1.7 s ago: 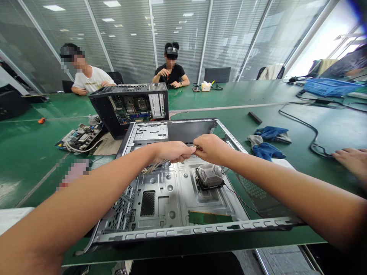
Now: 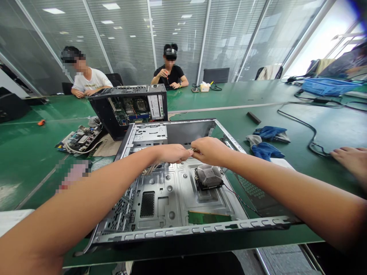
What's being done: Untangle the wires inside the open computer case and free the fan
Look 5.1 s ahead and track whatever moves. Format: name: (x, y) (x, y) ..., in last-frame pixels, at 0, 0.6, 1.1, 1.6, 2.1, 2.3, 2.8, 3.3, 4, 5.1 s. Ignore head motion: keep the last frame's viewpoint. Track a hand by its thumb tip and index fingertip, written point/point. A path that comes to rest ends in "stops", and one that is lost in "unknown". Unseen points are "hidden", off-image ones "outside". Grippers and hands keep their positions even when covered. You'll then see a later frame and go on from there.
bundle of tangled wires: (192, 150) (192, 155) (192, 152) (189, 145) (189, 146) (188, 146) (188, 142) (188, 142) (188, 147) (190, 160)
left hand: (196, 155)/(182, 158) (194, 159)/(180, 167) (195, 156)/(181, 162) (194, 146)/(178, 150) (192, 152)/(178, 151) (190, 154)/(178, 150) (189, 150)/(177, 147) (190, 149)/(177, 147) (191, 155)/(180, 153) (191, 167)/(178, 172)
right hand: (192, 152)/(197, 154) (192, 157)/(198, 159) (193, 154)/(196, 155) (191, 145)/(189, 146) (191, 148)/(188, 147) (192, 146)/(190, 146) (192, 142)/(192, 143) (192, 142)/(192, 142) (190, 148)/(194, 148) (193, 163)/(199, 165)

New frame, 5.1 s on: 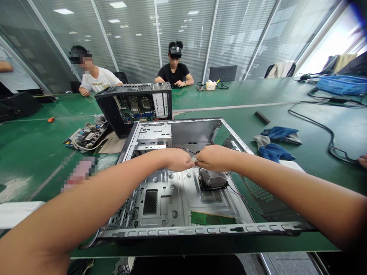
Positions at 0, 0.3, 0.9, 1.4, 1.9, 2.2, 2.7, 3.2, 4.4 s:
bundle of tangled wires: (194, 160) (195, 158) (193, 156) stops
left hand: (196, 166)/(182, 171) (195, 165)/(185, 170) (194, 162)/(185, 168) (196, 162)/(187, 168) (197, 160)/(186, 168) (196, 159)/(185, 166) (195, 157)/(184, 164) (194, 159)/(184, 165) (197, 160)/(185, 167)
right hand: (197, 162)/(203, 165) (198, 162)/(203, 165) (194, 158)/(200, 162) (197, 160)/(200, 162) (197, 157)/(199, 161) (196, 156)/(200, 160) (198, 156)/(198, 157) (197, 155)/(196, 159) (199, 157)/(195, 160)

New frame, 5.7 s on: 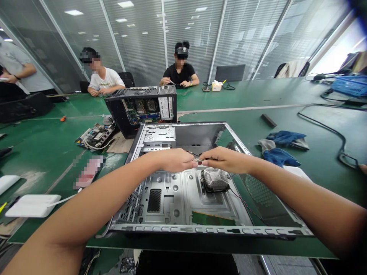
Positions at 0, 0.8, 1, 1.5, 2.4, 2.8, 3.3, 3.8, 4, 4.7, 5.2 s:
left hand: (199, 165)/(186, 170) (199, 165)/(186, 171) (198, 165)/(187, 169) (199, 163)/(186, 166) (198, 162)/(186, 165) (197, 161)/(186, 165) (198, 162)/(185, 166) (199, 164)/(185, 169) (198, 165)/(186, 167) (201, 157)/(189, 167) (201, 158)/(189, 166)
right hand: (202, 163)/(202, 169) (202, 163)/(203, 165) (202, 163)/(205, 164) (201, 160)/(208, 164) (203, 159)/(204, 158) (203, 158)/(205, 159) (203, 160)/(204, 160) (201, 160)/(208, 165) (200, 160)/(208, 165) (201, 155)/(203, 160) (199, 157)/(202, 160)

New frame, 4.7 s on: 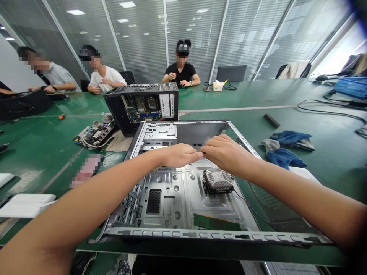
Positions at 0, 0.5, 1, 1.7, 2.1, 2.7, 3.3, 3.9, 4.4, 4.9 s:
left hand: (205, 155)/(192, 166) (205, 156)/(191, 165) (201, 164)/(190, 168) (202, 165)/(189, 171) (202, 166)/(190, 170) (201, 166)/(189, 170) stops
right hand: (204, 154)/(206, 158) (202, 155)/(205, 159) (201, 160)/(208, 164) (202, 164)/(207, 166) (201, 165)/(207, 166) (200, 164)/(208, 168) (201, 162)/(209, 167) (200, 164)/(210, 170) (201, 165)/(204, 164) (200, 162)/(207, 167)

